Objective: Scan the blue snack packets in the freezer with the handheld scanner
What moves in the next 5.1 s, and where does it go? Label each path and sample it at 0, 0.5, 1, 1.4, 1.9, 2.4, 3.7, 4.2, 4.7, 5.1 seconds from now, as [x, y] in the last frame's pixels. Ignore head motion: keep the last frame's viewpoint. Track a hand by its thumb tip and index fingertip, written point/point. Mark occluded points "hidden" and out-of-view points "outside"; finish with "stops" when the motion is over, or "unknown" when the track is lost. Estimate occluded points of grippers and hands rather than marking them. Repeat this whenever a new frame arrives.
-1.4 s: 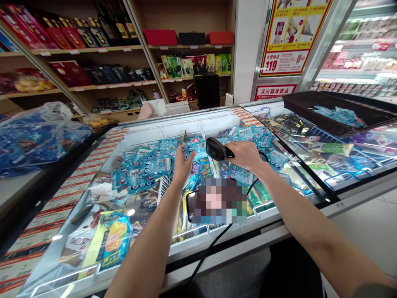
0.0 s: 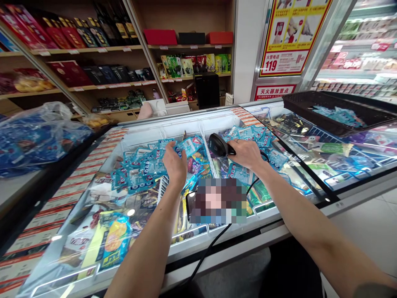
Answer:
black handheld barcode scanner: [220, 146] [226, 141] [234, 134] [234, 135] [232, 136] [227, 140] [218, 150] [218, 150] [223, 143] [231, 137]
left hand: [185, 151]/[176, 143] [199, 156]/[201, 156] [198, 156]/[197, 146] [221, 169]/[235, 168] [213, 165]/[213, 157] [208, 163]/[207, 148] [198, 154]/[191, 147] [197, 154]/[191, 147] [190, 152]/[178, 142] [208, 159]/[210, 146]
right hand: [228, 153]/[229, 146] [232, 149]/[236, 144] [239, 143]/[243, 138] [239, 144]/[244, 138] [237, 145]/[242, 140] [233, 148]/[237, 142] [228, 156]/[228, 150] [228, 156]/[228, 149] [231, 151]/[233, 144] [236, 146]/[241, 140]

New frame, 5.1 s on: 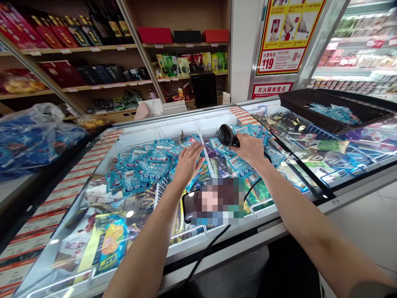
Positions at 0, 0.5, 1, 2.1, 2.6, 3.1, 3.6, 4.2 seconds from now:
black handheld barcode scanner: [227, 137] [238, 127] [249, 121] [233, 130] [230, 132] [224, 135] [212, 147] [207, 154]
blue snack packet: hidden hidden hidden hidden [194, 141] [184, 139] [177, 145] [178, 148]
left hand: [204, 160]/[206, 146] [209, 162]/[210, 150] [242, 162]/[240, 139] [194, 150]/[193, 147] [196, 143]/[188, 139] [181, 142]/[177, 140] [174, 149]/[172, 149] [178, 152]/[172, 154]
right hand: [233, 146]/[238, 139] [242, 136]/[247, 133] [251, 130]/[255, 130] [238, 139]/[241, 136] [236, 140]/[240, 136] [229, 145]/[232, 138] [221, 154]/[221, 145] [217, 161]/[216, 152]

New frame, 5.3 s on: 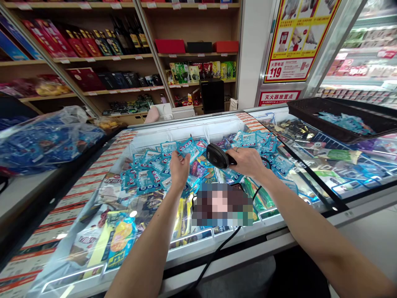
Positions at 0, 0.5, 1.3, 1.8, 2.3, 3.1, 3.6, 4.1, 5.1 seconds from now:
black handheld barcode scanner: [219, 156] [227, 149] [228, 148] [228, 149] [223, 152] [217, 164] [217, 163] [217, 163] [230, 147]
blue snack packet: [190, 150] [162, 189] stops
blue snack packet: hidden hidden [202, 148] [201, 148] [201, 151] [201, 151] [201, 152] [201, 151] [192, 154]
left hand: [190, 155]/[185, 154] [183, 158]/[172, 144] [211, 166]/[210, 160] [210, 166]/[205, 149] [199, 161]/[199, 146] [197, 161]/[195, 145] [198, 161]/[196, 145] [198, 161]/[196, 145] [214, 167]/[215, 163]
right hand: [229, 162]/[228, 155] [234, 157]/[235, 149] [235, 155]/[237, 147] [235, 156]/[236, 148] [232, 160]/[232, 151] [229, 168]/[227, 162] [228, 168]/[227, 161] [227, 167]/[227, 161] [235, 155]/[239, 148]

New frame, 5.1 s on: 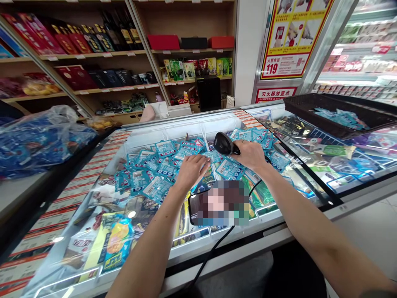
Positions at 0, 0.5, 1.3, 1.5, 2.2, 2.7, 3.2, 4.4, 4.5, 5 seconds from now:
black handheld barcode scanner: [225, 145] [224, 146] [216, 158] [215, 159] [214, 161] [214, 161] [222, 147] [225, 144] stops
blue snack packet: hidden hidden hidden hidden hidden hidden [229, 169] [229, 169] [228, 169] [207, 152]
left hand: [209, 165]/[211, 161] [208, 165]/[204, 152] [195, 160]/[193, 144] [194, 160]/[193, 144] [191, 158]/[190, 143] [192, 158]/[191, 143] [184, 156]/[177, 143] [220, 169]/[218, 166] [222, 169]/[218, 168] [201, 155]/[197, 152]
right hand: [231, 153]/[234, 146] [230, 155]/[233, 146] [226, 164]/[224, 155] [226, 165]/[224, 157] [225, 166]/[224, 159] [225, 167]/[224, 159] [230, 155]/[231, 147] [231, 153]/[235, 146] stops

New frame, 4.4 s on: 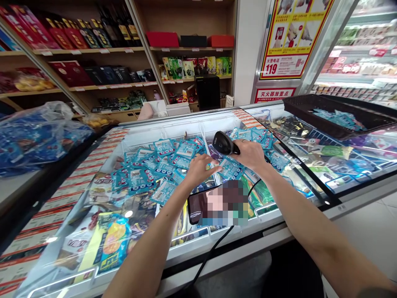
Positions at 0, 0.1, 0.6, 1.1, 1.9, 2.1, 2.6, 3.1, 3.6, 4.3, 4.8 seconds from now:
black handheld barcode scanner: [225, 144] [224, 144] [225, 143] [217, 154] [214, 158] [213, 160] [213, 161] [214, 159] [228, 141] [247, 134] [245, 136]
blue snack packet: [228, 169] [228, 169] [207, 152] [194, 149] [194, 148] [195, 148] [196, 149] [196, 149] [193, 150] [195, 149] [197, 145]
left hand: [220, 169]/[217, 166] [221, 169]/[217, 168] [200, 155]/[196, 152] [189, 153]/[186, 152] [190, 154]/[187, 152] [190, 154]/[187, 152] [191, 154]/[188, 152] [191, 154]/[188, 152] [185, 154]/[181, 149] [196, 155]/[196, 153] [216, 155]/[209, 151]
right hand: [231, 153]/[234, 146] [231, 153]/[234, 146] [231, 151]/[235, 144] [228, 160]/[226, 152] [225, 163]/[222, 155] [224, 164]/[222, 157] [224, 165]/[222, 158] [224, 164]/[223, 156] [235, 150]/[238, 143] [253, 144]/[257, 138] [252, 146]/[256, 140]

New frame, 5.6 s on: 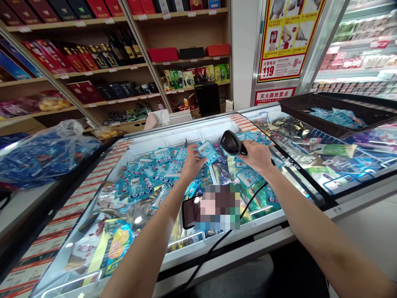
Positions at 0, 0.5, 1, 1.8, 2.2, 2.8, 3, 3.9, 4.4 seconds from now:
black handheld barcode scanner: [232, 144] [217, 159] [210, 163] [210, 163] [210, 163] [210, 163] [210, 162] [213, 160] [228, 147]
blue snack packet: [208, 152] [194, 154] [191, 155] [194, 156] [194, 156] [194, 156] [194, 156] [183, 154] [181, 154]
left hand: [208, 160]/[200, 147] [189, 159]/[185, 151] [186, 159]/[185, 152] [188, 159]/[188, 150] [187, 158]/[187, 151] [187, 159]/[187, 151] [187, 159]/[187, 151] [179, 158]/[174, 151] [205, 167]/[209, 161]
right hand: [239, 153]/[242, 146] [227, 166]/[225, 156] [221, 169]/[219, 160] [220, 169]/[219, 160] [220, 169]/[219, 161] [220, 169]/[219, 161] [220, 169]/[219, 160] [224, 166]/[221, 157] [235, 156]/[236, 149]

